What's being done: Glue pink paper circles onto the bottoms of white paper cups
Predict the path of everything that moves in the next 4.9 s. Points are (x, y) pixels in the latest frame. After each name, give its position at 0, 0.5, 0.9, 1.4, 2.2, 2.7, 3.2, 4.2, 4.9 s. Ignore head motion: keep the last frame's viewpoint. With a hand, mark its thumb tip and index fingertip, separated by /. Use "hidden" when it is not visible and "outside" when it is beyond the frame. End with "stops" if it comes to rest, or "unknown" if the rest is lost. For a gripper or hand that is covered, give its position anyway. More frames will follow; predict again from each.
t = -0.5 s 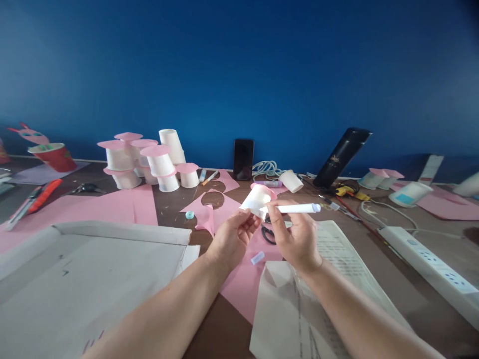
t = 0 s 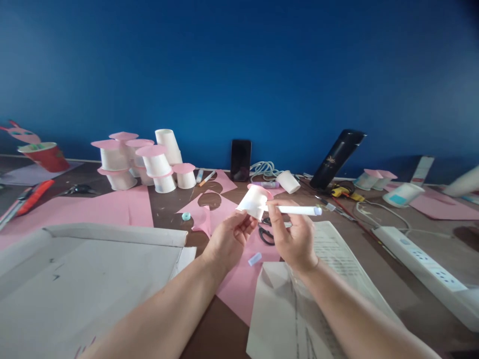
white marker pen with lavender end: (293, 209) (284, 209) (295, 211) (287, 210) (285, 213) (289, 210) (282, 214) stops
left hand: (246, 211)/(249, 209) (247, 211)/(249, 208) (246, 211)/(249, 208) (247, 210)/(249, 208) (255, 213)/(260, 210) (258, 215)/(263, 213) (258, 216)/(264, 214) (251, 211)/(255, 210) (254, 212)/(259, 212)
right hand: (272, 208)/(269, 205) (267, 212)/(265, 209) (274, 209)/(269, 205) (269, 210)/(265, 207) (267, 211)/(263, 205) (269, 210)/(266, 207) (263, 214)/(260, 212) (269, 211)/(265, 207) (263, 214)/(260, 211)

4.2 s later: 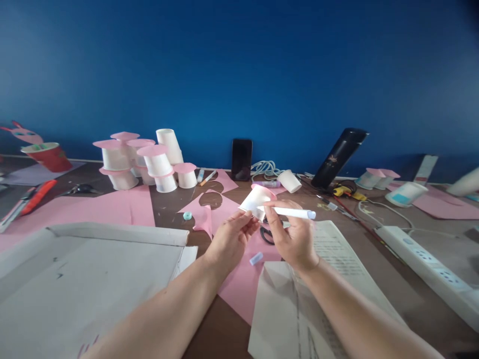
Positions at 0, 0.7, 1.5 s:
white marker pen with lavender end: (287, 211) (284, 212) (303, 210)

